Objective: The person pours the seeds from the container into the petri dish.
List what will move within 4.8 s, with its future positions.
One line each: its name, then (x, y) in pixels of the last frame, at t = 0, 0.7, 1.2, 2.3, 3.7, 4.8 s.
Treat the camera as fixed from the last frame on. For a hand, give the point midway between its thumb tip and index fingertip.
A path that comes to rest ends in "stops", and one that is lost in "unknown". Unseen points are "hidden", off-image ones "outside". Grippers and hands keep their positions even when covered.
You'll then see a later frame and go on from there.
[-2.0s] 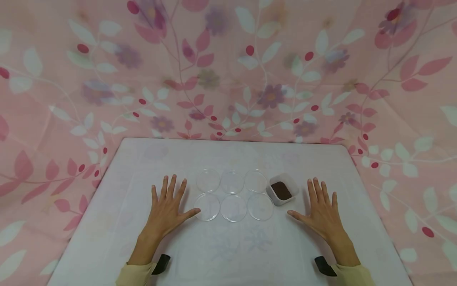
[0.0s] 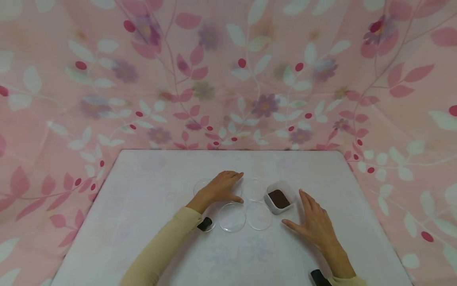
clear square plastic seed container: (279, 197) (279, 197) (280, 196) (282, 196) (281, 182) (275, 182)
left hand: (242, 188) (251, 189) stops
right hand: (291, 207) (287, 205) (284, 202) (284, 201) (284, 184) (275, 183)

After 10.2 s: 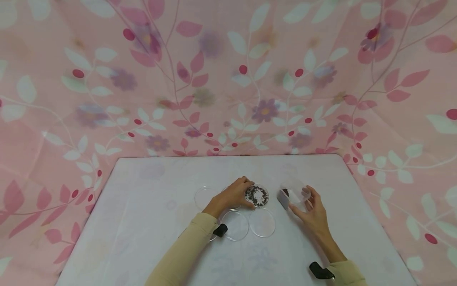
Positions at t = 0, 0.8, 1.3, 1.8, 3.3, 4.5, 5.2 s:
clear round petri dish lid: (262, 222) (262, 222) (262, 222) (262, 222) (262, 222) (272, 197) (279, 189)
right hand: (298, 198) (301, 200) (301, 199) (293, 197) (258, 223) (269, 199) (275, 188)

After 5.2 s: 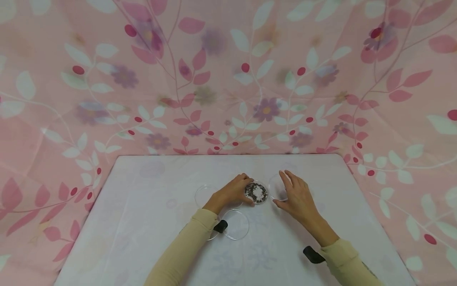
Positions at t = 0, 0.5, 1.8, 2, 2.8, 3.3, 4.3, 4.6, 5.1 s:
clear round petri dish lid: (280, 188) (277, 190) (265, 190) (262, 191) (259, 190) (257, 192) stops
right hand: (276, 188) (274, 189) (264, 189) (261, 188) (256, 190) (251, 193) stops

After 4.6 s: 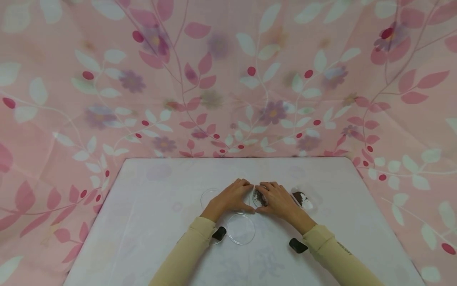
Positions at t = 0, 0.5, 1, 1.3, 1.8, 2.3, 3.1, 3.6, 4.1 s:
left hand: (253, 199) (244, 197) (235, 202) (234, 199) stops
right hand: (255, 199) (255, 200) (254, 200) (255, 200) (254, 201) (254, 200) (290, 185) (307, 198) (309, 202)

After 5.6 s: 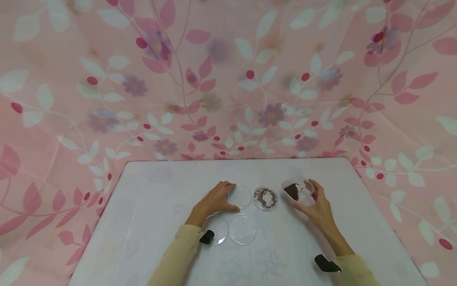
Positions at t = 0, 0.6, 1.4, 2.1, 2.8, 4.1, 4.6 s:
clear square plastic seed container: (297, 191) (278, 183) (258, 186) (254, 188) stops
right hand: (301, 192) (279, 186) (259, 187) (254, 190) stops

